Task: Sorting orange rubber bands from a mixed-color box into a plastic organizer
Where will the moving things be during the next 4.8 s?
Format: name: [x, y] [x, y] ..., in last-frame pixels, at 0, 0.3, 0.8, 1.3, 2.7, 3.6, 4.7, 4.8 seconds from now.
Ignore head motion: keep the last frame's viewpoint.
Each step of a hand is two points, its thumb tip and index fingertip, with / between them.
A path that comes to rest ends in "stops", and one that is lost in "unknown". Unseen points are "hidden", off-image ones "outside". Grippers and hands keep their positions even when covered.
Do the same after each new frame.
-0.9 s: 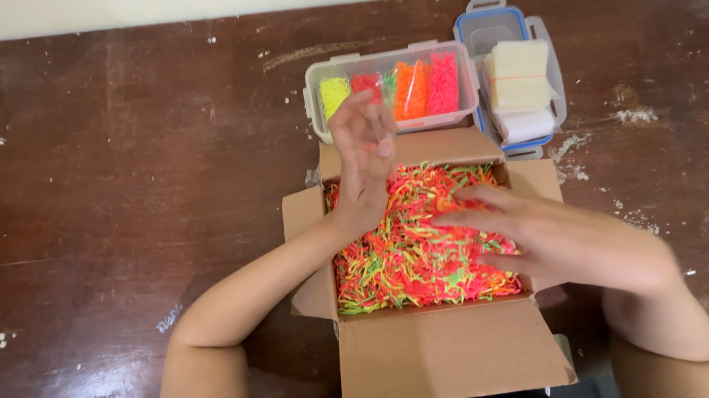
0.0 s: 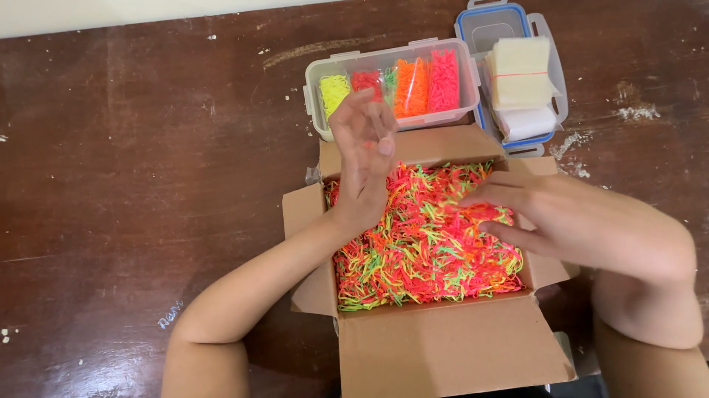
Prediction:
small clear plastic bag: [380, 158] [380, 154] [378, 156] [372, 150] [428, 164] [439, 172] [445, 179] [445, 180]
left hand: [387, 139]/[373, 99] [388, 136]/[377, 95] [384, 138]/[373, 97] [378, 130]/[366, 96] [449, 174]/[431, 128] [456, 185]/[441, 141] [462, 200]/[461, 162] [464, 201]/[462, 165]
right hand: [490, 228]/[462, 204] [425, 287]/[403, 221] [445, 229]/[421, 178] [423, 208]/[400, 183] [486, 233]/[469, 212] [481, 217]/[481, 211] [497, 205]/[468, 193] [495, 208]/[460, 182]

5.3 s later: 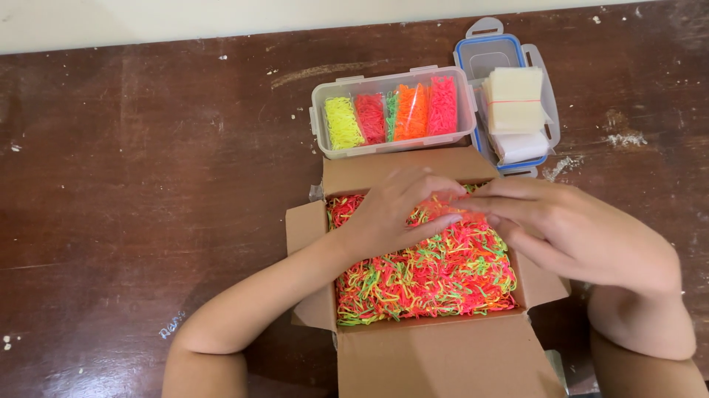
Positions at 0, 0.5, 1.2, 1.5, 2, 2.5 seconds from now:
small clear plastic bag: [443, 206] [443, 197] [445, 200] [448, 204] [456, 212] [458, 210]
left hand: [456, 217]/[459, 195] [449, 202]/[460, 157] [457, 217]/[464, 158] [459, 221]/[467, 160] [466, 230]/[470, 167] [465, 221]/[467, 168]
right hand: [502, 224]/[453, 205] [481, 239]/[457, 212] [482, 211]/[456, 196] [472, 231]/[442, 199] [467, 250]/[452, 190] [486, 242]/[462, 193]

